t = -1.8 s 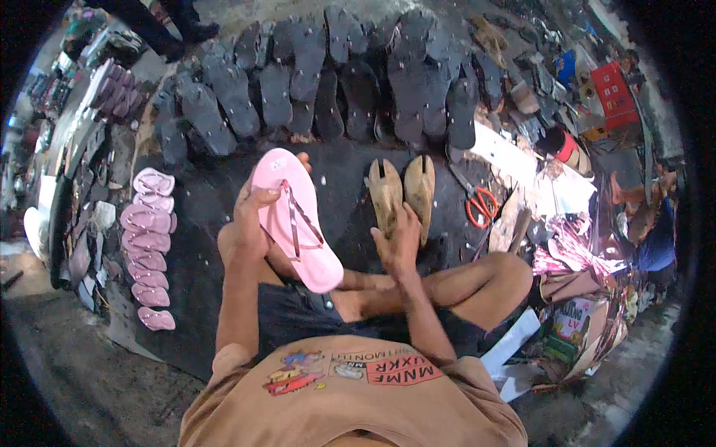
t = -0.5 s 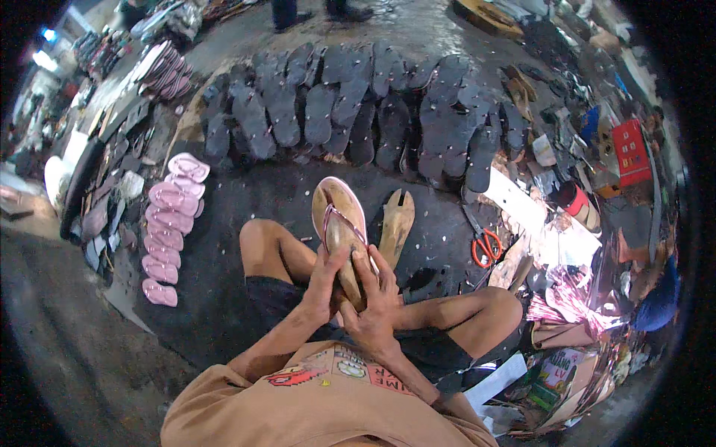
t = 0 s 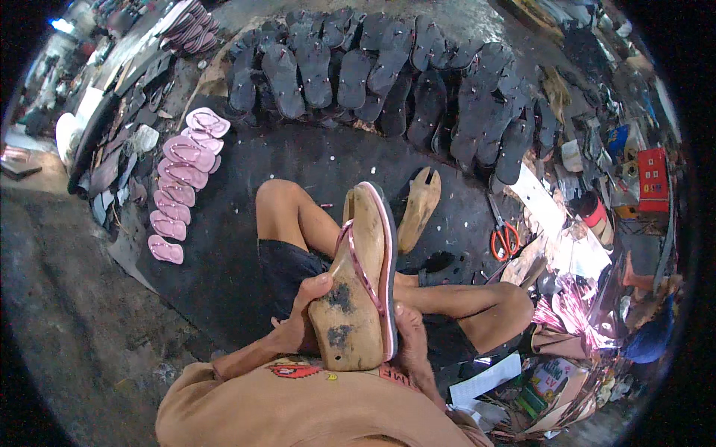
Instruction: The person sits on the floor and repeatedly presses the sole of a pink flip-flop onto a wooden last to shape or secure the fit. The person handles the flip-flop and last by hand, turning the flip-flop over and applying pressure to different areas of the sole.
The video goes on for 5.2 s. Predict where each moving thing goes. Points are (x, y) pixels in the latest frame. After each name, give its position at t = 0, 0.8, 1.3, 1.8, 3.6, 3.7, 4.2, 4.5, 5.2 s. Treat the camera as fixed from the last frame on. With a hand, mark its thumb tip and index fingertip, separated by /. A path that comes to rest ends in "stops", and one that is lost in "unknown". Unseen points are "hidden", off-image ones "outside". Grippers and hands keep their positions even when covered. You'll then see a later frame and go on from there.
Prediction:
wooden shoe last: (354, 285) (426, 248) (384, 224) (349, 240) (398, 191) stops
pink flip-flop: (381, 268) (410, 216) (360, 201) (313, 141) (177, 201) stops
pink flip-flop: hidden hidden hidden hidden (518, 156) (525, 160) (551, 180) (410, 214) (413, 279)
left hand: (327, 280)/(367, 282) (382, 242)/(378, 239) (364, 231)/(380, 236) (284, 168)/(287, 162) (209, 181)/(203, 167) (207, 181)/(202, 166) (269, 162)/(259, 140) (403, 227)/(409, 178) (388, 282)/(409, 267)
right hand: (392, 306)/(382, 326) (400, 310)/(420, 245) (360, 309)/(418, 213) (347, 268)/(380, 227) (523, 202)/(544, 186) (516, 205)/(541, 186) (560, 211)/(571, 193) (434, 260)/(453, 236) (403, 292)/(429, 252)

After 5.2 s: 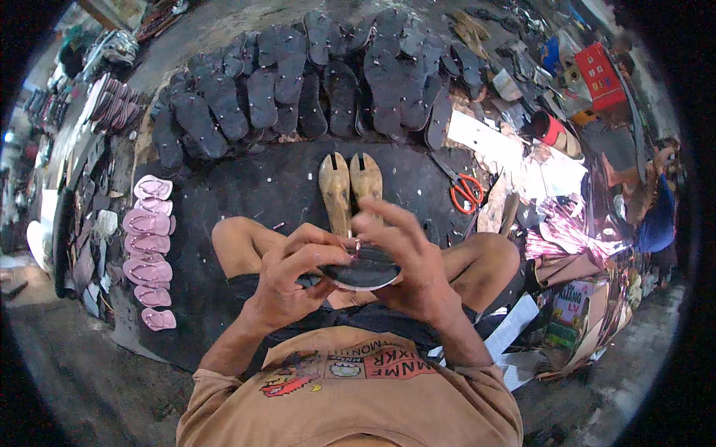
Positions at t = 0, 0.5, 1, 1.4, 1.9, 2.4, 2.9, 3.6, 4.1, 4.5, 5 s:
wooden shoe last: (367, 182) (367, 188) (331, 236) (313, 215) (289, 246) (290, 292) (309, 245) (356, 246) (325, 210) (372, 212) (377, 198)
pink flip-flop: (358, 268) (282, 200) (256, 184) (274, 188) (287, 201) (306, 261) (315, 204) (312, 213) (312, 177) (279, 207) (347, 249)
left hand: (338, 279)/(344, 258) (244, 163)/(268, 139) (240, 163)/(235, 142) (273, 166)/(268, 144) (258, 224)/(285, 211) (260, 254)/(278, 238) (295, 232)/(311, 217) (309, 269)/(328, 252) (292, 208)/(331, 200) (262, 210)/(294, 199) (318, 266)/(364, 273)
right hand: (355, 284)/(360, 236) (366, 224)/(383, 194) (363, 270)/(369, 237) (337, 258)/(346, 225) (339, 255)/(324, 242) (327, 281)/(321, 301) (347, 265)/(355, 238) (372, 317)/(358, 231) (326, 268)/(368, 191) (372, 246)/(389, 198) (351, 213)/(346, 139)

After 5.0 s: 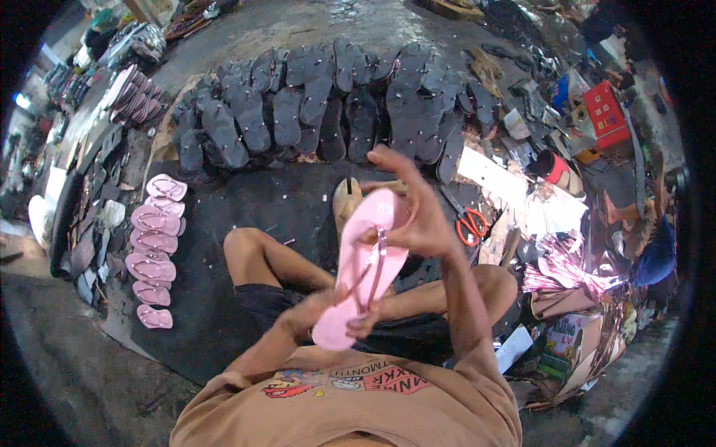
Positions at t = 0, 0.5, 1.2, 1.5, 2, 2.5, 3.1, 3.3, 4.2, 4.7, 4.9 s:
wooden shoe last: (347, 201) (347, 201) (347, 201) (347, 201) (347, 201) (346, 210) (293, 253) (283, 249) (301, 284) (330, 253) (355, 256)
pink flip-flop: (364, 266) (248, 205) (157, 197) stops
pink flip-flop: hidden hidden (378, 197) (311, 252) (350, 238) (288, 200) (242, 223) (244, 232) (320, 259) (341, 219) (376, 223)
left hand: (332, 281)/(373, 292) (249, 243)/(238, 235) (266, 212)/(255, 186) (320, 274)/(326, 246) (334, 259)/(342, 239) (266, 182)/(278, 161) (241, 194)/(235, 164) (244, 202)/(251, 178) (274, 271)/(311, 256) (337, 263)/(324, 234) (338, 252)/(336, 237)
right hand: (369, 235)/(373, 166) (376, 152)/(384, 130) (402, 229)/(406, 209) (360, 257)/(358, 223) (353, 253)/(357, 223) (333, 246)/(357, 215) (324, 299)/(320, 252) (305, 292)/(310, 249) (340, 287)/(318, 297) (351, 280)/(362, 257) (321, 319)/(378, 246)

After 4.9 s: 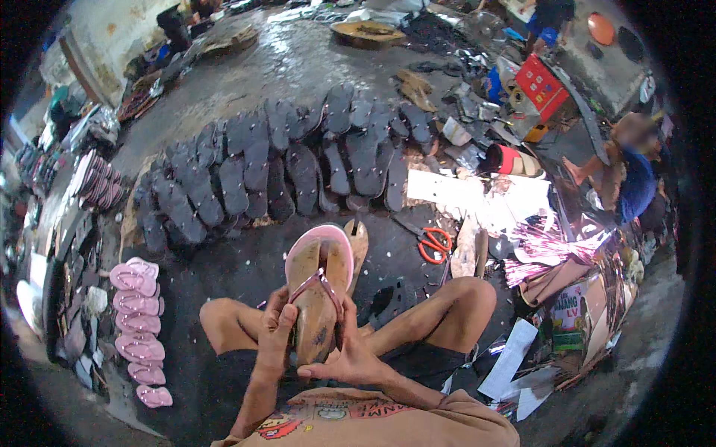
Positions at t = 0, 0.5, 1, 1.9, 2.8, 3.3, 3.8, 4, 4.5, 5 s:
wooden shoe last: (317, 304) (336, 303) (324, 280) (305, 252) stops
wooden shoe last: (357, 244) (357, 244) (357, 244) (357, 244) (357, 244) (357, 244) (357, 244) (357, 244) (357, 244) (339, 275)
pink flip-flop: (319, 268) (307, 286) (304, 252) (273, 305) (130, 320) (135, 331) stops
pink flip-flop: hidden hidden hidden hidden hidden (359, 156) (312, 312) (319, 321) (320, 327) (245, 280)
left hand: (295, 303)/(294, 290) (292, 315)/(294, 326) (287, 313)/(302, 315) (267, 331)/(244, 307) (144, 325)/(144, 329) (157, 328)/(154, 324) (303, 320)/(304, 295) (318, 341)/(301, 307) (299, 332)/(302, 312) (201, 254)/(199, 241)
right hand: (296, 370)/(336, 290) (350, 349)/(326, 324) (309, 342)/(345, 269) (280, 280)/(286, 230) (396, 191)/(390, 173) (385, 168)/(388, 154) (334, 317)/(339, 288) (337, 333)/(336, 307) (326, 322)/(321, 304) (360, 305)/(364, 281)

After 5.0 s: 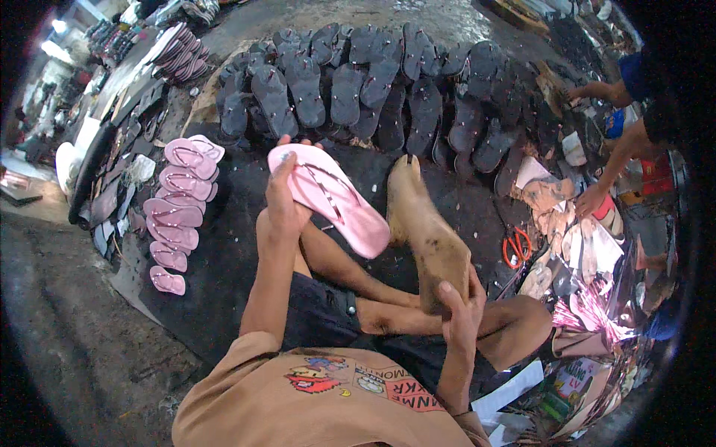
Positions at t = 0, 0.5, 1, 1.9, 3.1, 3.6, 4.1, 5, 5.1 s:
wooden shoe last: (432, 237) (375, 254) (353, 269) (397, 246) (389, 286) (420, 249) (444, 219) stops
pink flip-flop: (329, 199) (361, 217) (381, 250) (424, 222) (344, 193) (396, 259) (146, 254) (170, 264) (170, 264)
pink flip-flop: (272, 101) (272, 101) (272, 101) (272, 101) (272, 101) (272, 101) (274, 102) (407, 273) (415, 270)
left hand: (291, 153)/(291, 138) (342, 184)/(347, 161) (330, 247)/(360, 248) (395, 264)/(387, 233) (324, 203)/(359, 206) (387, 303)/(410, 281) (167, 262)/(165, 261) (388, 284)/(397, 254) (390, 283)/(402, 252)
right hand: (444, 280)/(452, 255) (392, 303)/(413, 272) (394, 292)/(386, 275) (382, 304)/(424, 259) (394, 309)/(442, 254) (394, 207)/(401, 149) (295, 134)/(296, 108) (409, 286)/(416, 256) (413, 287)/(421, 257)

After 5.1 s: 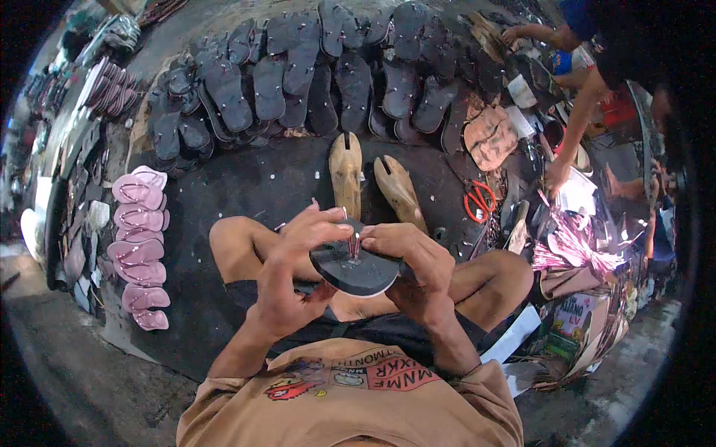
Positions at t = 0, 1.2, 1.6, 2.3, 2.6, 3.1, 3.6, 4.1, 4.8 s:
wooden shoe last: (399, 192) (364, 244) (327, 238) (317, 255) (311, 274) (334, 249) (370, 266) (318, 225) (419, 199)
pink flip-flop: (355, 261) (252, 180) (286, 202) (331, 229) (338, 253) (343, 209) (341, 248) (325, 189) (344, 271)
left hand: (341, 274)/(342, 241) (210, 160)/(200, 140) (271, 182)/(270, 151) (281, 239)/(322, 233) (256, 254)/(313, 244) (328, 256)/(334, 222) (309, 269)/(330, 266) (293, 222)/(329, 211) (302, 265)/(344, 267)
right hand: (369, 270)/(367, 240) (401, 274)/(396, 249) (359, 293)/(372, 253) (370, 255)/(352, 249) (357, 279)/(335, 284) (352, 279)/(366, 243) (405, 318)/(369, 263) (322, 308)/(365, 219) (346, 229)/(365, 166)

